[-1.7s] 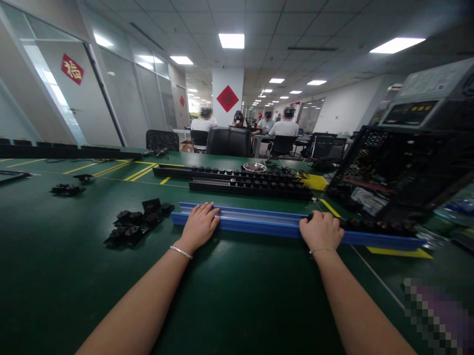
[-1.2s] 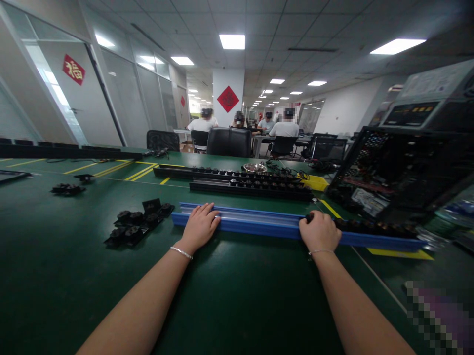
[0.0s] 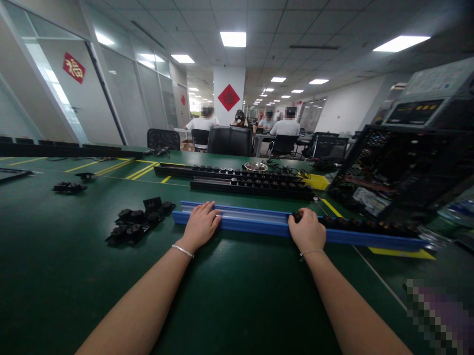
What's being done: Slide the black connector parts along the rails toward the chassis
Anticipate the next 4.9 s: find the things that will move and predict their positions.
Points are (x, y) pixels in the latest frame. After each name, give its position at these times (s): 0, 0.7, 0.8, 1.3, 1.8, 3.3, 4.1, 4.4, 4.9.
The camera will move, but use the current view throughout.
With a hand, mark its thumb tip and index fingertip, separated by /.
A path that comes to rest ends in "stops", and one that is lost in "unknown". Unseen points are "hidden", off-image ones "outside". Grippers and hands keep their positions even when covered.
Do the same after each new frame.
black connector part: (298, 216) (292, 216) (291, 216) (288, 216) (281, 215) (259, 214) (252, 213) (247, 213) (240, 211)
right hand: (293, 216)/(299, 211) (286, 215)/(293, 211) (285, 215)/(291, 211) (281, 215)/(287, 211) (277, 217)/(281, 211) (264, 224)/(265, 218) (256, 226)/(258, 216) (253, 227)/(254, 216) (252, 230)/(250, 217)

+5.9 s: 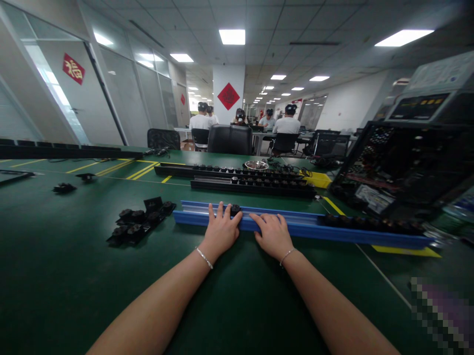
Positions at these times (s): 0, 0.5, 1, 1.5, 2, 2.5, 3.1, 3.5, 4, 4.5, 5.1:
black connector part: (236, 210) (232, 209) (226, 208) (220, 208) (213, 207) (208, 206) (204, 206) (201, 205) (198, 205) (192, 204) (187, 203)
left hand: (237, 227)/(241, 213) (243, 226)/(240, 211) (237, 219)/(234, 211) (229, 214)/(228, 211) (222, 212)/(221, 211) (216, 211)/(216, 211) (212, 210)/(212, 210) (209, 209)/(209, 210) (204, 208)/(204, 210) (197, 208)/(199, 208) (193, 205)/(194, 207)

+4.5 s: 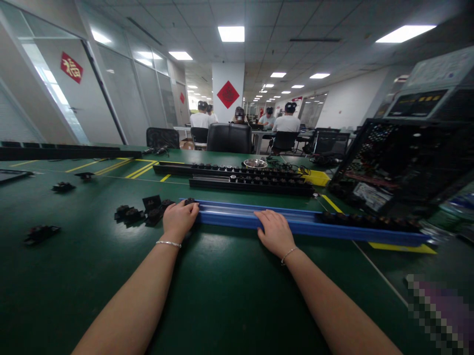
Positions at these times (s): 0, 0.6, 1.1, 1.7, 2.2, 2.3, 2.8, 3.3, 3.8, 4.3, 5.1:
black connector part: (190, 202) (184, 201) (179, 201) (172, 200) (162, 202) (160, 202) (153, 205) (164, 214) stops
black connector part: (320, 217) (320, 217) (320, 217) (320, 217) (320, 217) (320, 217) (320, 217) (320, 217) (316, 215) (316, 214) (306, 213)
left hand: (195, 206)/(196, 206) (191, 203)/(192, 205) (187, 202)/(187, 208) (178, 201)/(181, 202) (169, 200)/(164, 199) (168, 201)/(161, 199) (167, 202)/(163, 204) (204, 206)/(203, 198) (214, 211)/(215, 204) unknown
right hand: (260, 227)/(255, 214) (261, 227)/(255, 214) (261, 227)/(255, 214) (260, 227)/(255, 214) (260, 227)/(255, 214) (261, 227)/(254, 214) (260, 227)/(255, 214) (264, 220)/(261, 213) (314, 216)/(316, 208) (314, 216)/(313, 207) (305, 214)/(303, 207)

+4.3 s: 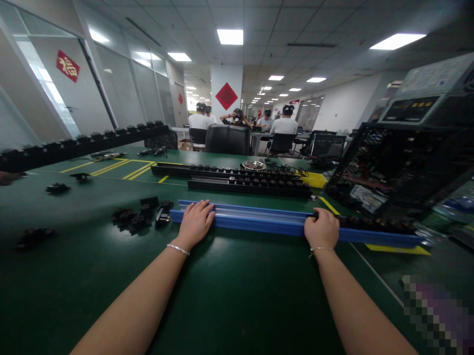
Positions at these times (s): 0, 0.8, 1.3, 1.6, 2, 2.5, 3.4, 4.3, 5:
black connector part: (315, 216) (305, 216) (298, 215) (292, 216) (288, 215) (287, 216) (279, 215) (270, 214) (264, 214)
right hand: (313, 218)/(312, 209) (304, 217)/(301, 209) (296, 216)/(293, 209) (290, 216)/(287, 209) (286, 216)/(284, 209) (282, 215)/(288, 213) (275, 215)/(279, 213) (269, 216)/(271, 213) (266, 218)/(267, 213)

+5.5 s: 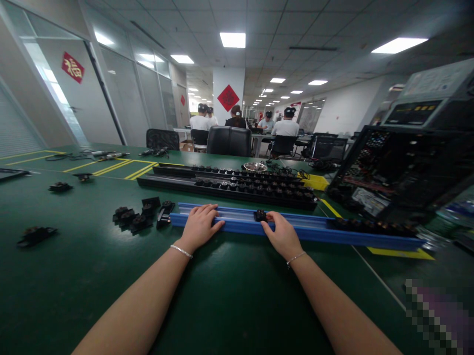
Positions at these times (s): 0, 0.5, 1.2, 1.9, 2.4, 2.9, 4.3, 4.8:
black connector part: (260, 215) (255, 215) (250, 214) (245, 214) (241, 213) (237, 212) (221, 210) (216, 209)
left hand: (223, 221)/(219, 218) (225, 222)/(225, 215) (229, 227)/(233, 216) (231, 230)/(239, 217) (233, 231)/(243, 216) (235, 232)/(246, 213) (233, 221)/(228, 210) (229, 220)/(224, 207)
right hand: (264, 221)/(264, 216) (260, 223)/(260, 217) (257, 227)/(256, 218) (254, 230)/(250, 218) (252, 233)/(247, 220) (250, 235)/(243, 226) (260, 226)/(261, 224) (260, 225)/(261, 224)

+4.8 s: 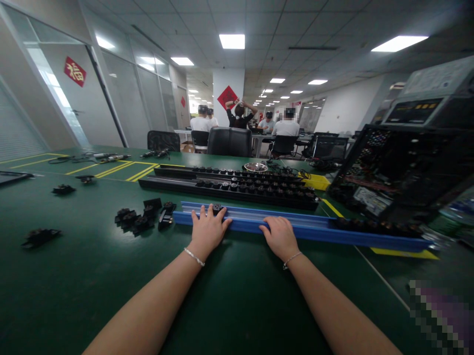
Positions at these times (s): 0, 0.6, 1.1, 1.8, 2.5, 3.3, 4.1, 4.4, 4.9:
black connector part: (218, 210) (206, 208) (197, 206) (188, 205) (182, 204) (165, 205) (164, 218) (163, 224) (163, 224)
left hand: (231, 220)/(225, 208) (217, 214)/(215, 208) (206, 210)/(205, 210) (196, 205)/(191, 210) (189, 204)/(190, 205) (174, 202)/(172, 206) (187, 204)/(181, 198) (217, 214)/(218, 206) (217, 214)/(218, 206)
right hand: (262, 225)/(262, 224) (262, 225)/(263, 224) (264, 225)/(265, 225) (263, 226)/(265, 224) (265, 226)/(268, 225) (265, 226)/(268, 225) (266, 226)/(268, 225) (289, 217)/(290, 214) (325, 222)/(331, 213)

